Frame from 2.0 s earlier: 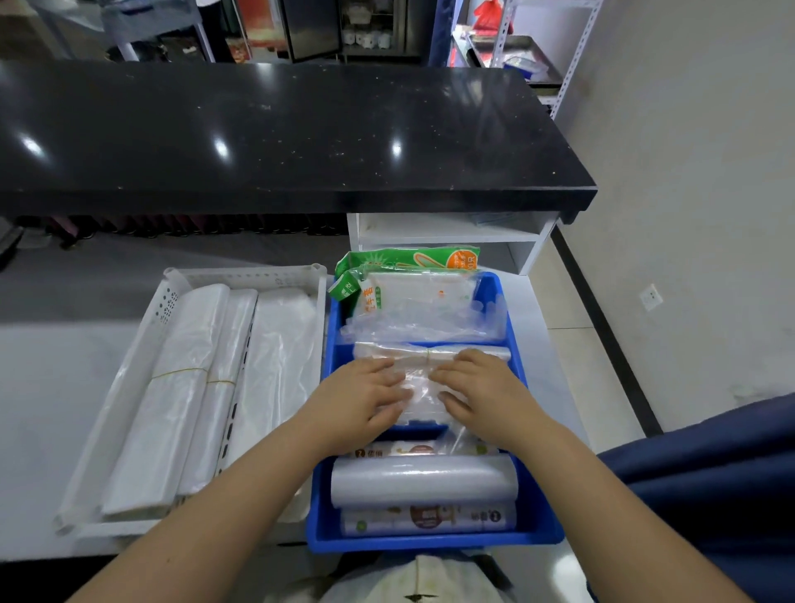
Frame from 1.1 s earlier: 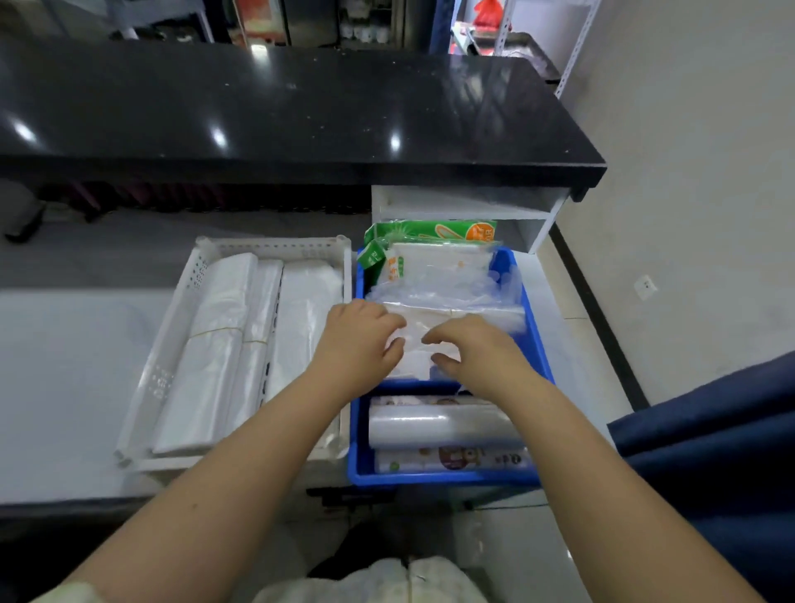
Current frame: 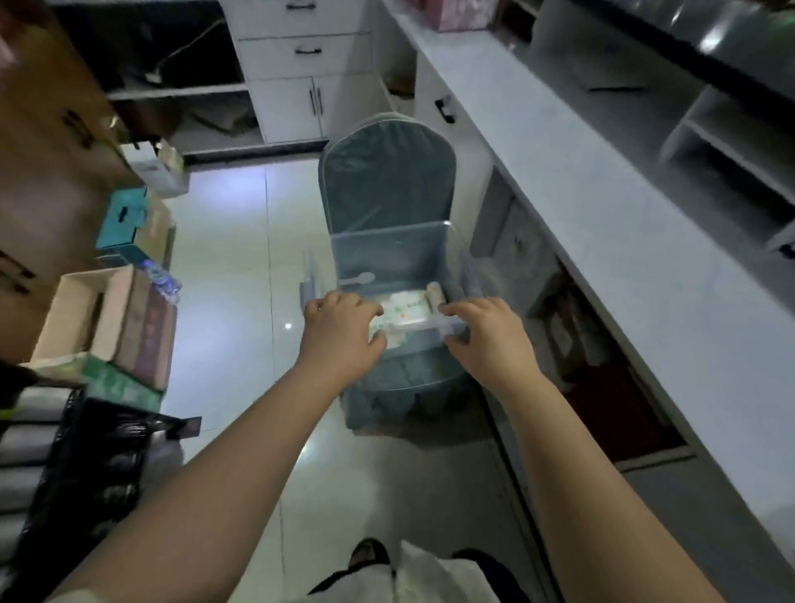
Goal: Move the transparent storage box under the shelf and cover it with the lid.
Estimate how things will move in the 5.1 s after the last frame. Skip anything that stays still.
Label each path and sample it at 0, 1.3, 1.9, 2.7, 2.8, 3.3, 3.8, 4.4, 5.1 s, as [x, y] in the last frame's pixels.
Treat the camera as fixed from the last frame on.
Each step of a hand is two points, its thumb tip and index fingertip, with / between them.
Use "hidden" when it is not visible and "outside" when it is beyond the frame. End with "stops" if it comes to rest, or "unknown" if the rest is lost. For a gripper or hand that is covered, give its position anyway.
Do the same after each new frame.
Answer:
transparent storage box: [388, 296] [388, 296] [403, 298] outside outside hidden hidden hidden hidden
left hand: [382, 327]/[381, 306] [349, 249]/[366, 243] [320, 254]/[352, 247] [345, 557]/[416, 583] outside unknown
right hand: [450, 336]/[446, 308] [342, 298]/[372, 294] [330, 341]/[361, 351] outside outside unknown

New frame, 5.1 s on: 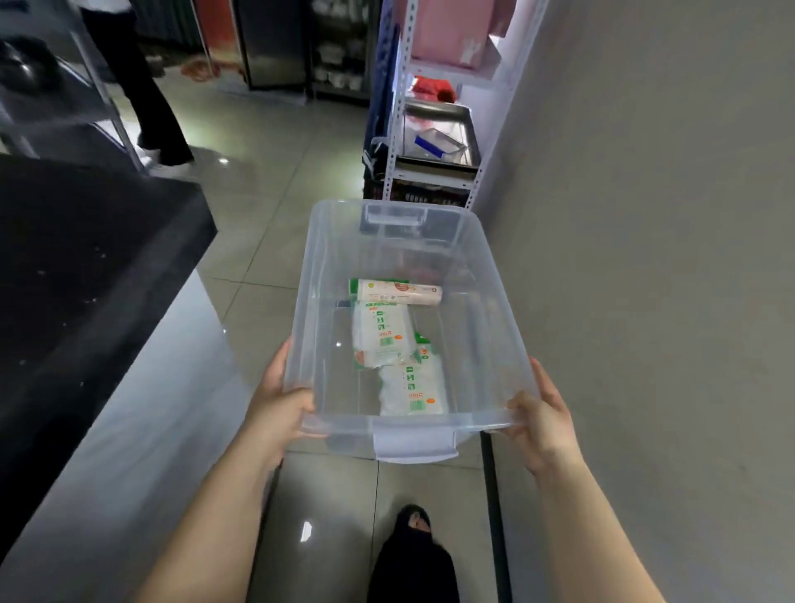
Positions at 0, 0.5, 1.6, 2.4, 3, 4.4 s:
transparent storage box: [404, 326] [370, 177] [287, 61] [340, 96] [364, 110] [381, 137]
left hand: [306, 409]/[299, 337] [315, 218]/[293, 189] [256, 73]/[247, 54] [310, 75]/[319, 71] [347, 82]/[362, 84] [370, 111]/[376, 112]
right hand: [512, 415]/[517, 360] [441, 207]/[442, 182] [331, 76]/[335, 69] [337, 106]/[352, 107] [349, 104]/[356, 119] [358, 137]/[361, 143]

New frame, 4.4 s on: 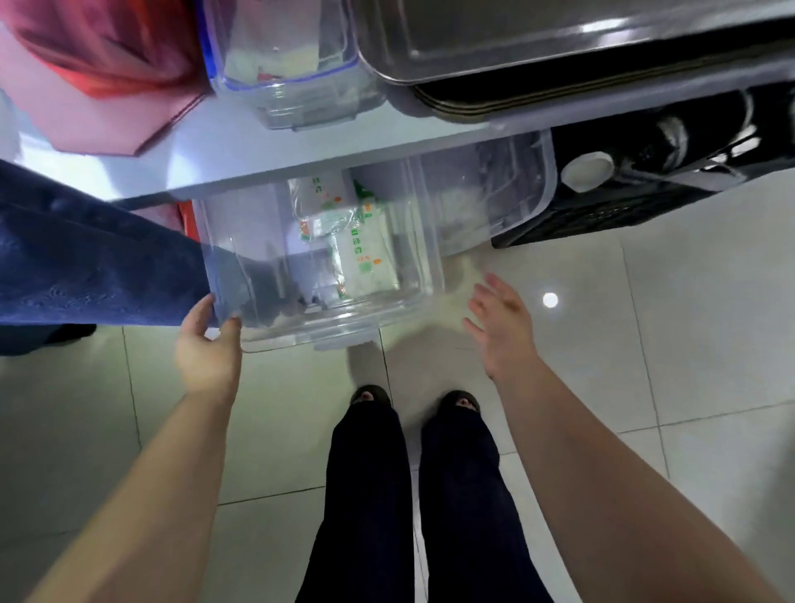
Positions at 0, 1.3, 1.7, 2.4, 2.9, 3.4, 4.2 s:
transparent storage box: [317, 255] [291, 262] stops
transparent plastic lid: [487, 189] [417, 206] [439, 218] [448, 235] [412, 247] [318, 259] [292, 263]
left hand: [237, 316]/[220, 296] [469, 213]/[485, 169] [481, 234]/[495, 167] [371, 258]/[389, 209] [323, 274]/[318, 215] [220, 329]/[219, 292] [218, 344]/[221, 341]
right hand: [475, 293]/[483, 277] [440, 235]/[432, 233] [464, 258]/[468, 245] [502, 303]/[513, 279] [490, 312]/[515, 281] [429, 278]/[455, 228] [416, 287]/[411, 290]

